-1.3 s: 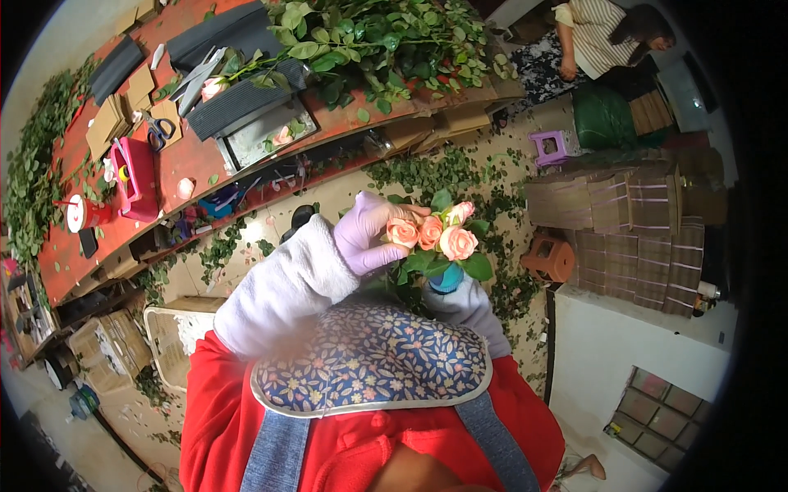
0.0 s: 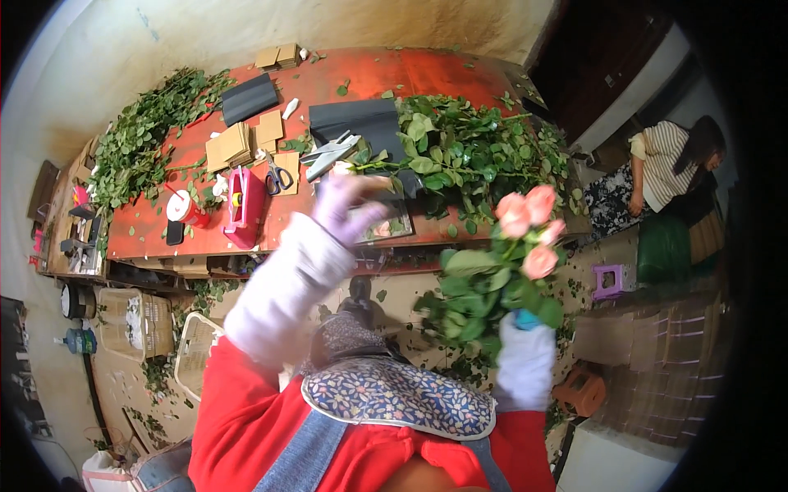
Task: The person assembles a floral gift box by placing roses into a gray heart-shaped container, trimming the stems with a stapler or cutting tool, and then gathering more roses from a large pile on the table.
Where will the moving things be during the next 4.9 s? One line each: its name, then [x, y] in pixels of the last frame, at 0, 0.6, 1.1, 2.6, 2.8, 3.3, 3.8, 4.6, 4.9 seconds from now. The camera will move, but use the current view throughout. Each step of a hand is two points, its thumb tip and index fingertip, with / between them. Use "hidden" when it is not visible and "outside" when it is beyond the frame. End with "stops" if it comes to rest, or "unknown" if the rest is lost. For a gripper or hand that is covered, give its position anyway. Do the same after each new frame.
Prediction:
bunch of pink roses: [517, 252] [382, 133] [397, 165] [393, 166] [392, 163] [388, 183] [371, 187] [375, 181] [382, 179]
gray metal stapler: [327, 154] [348, 162] [306, 183] hidden [290, 215] stops
left hand: [383, 214]/[383, 181] [337, 195]/[333, 154] [291, 215]/[287, 180] [350, 197]/[350, 177] [352, 183]/[353, 180] [344, 183]/[346, 166] [336, 181]/[335, 161] [345, 193]/[353, 174] [345, 194]/[350, 183]
right hand: [512, 229]/[509, 200] [441, 112]/[414, 108] [438, 161]/[423, 152] [433, 163]/[418, 155] [431, 160]/[417, 153] [428, 175]/[416, 172] [417, 189]/[405, 189] [413, 173]/[396, 164] [423, 172]/[408, 164]

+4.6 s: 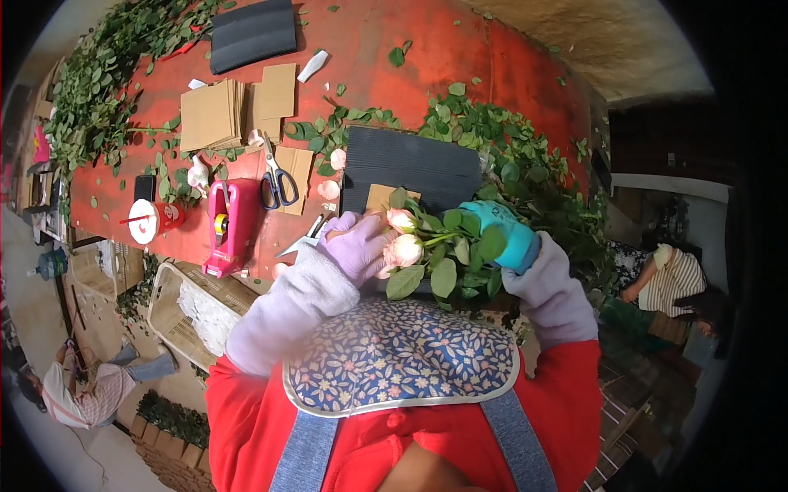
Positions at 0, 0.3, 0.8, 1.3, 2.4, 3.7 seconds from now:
bunch of pink roses: [419, 246] [428, 248] [428, 233] [420, 237] [402, 243] [448, 245]
left hand: [381, 258]/[395, 234] [380, 259]/[387, 242] [383, 259]/[390, 238] [383, 259]/[391, 238] [354, 256]/[349, 233] [313, 278]/[320, 269]
right hand: [462, 241]/[445, 221] [475, 252]/[460, 230] [491, 200]/[475, 173] [482, 242]/[477, 231] [428, 237]/[415, 205] [460, 235]/[440, 205]

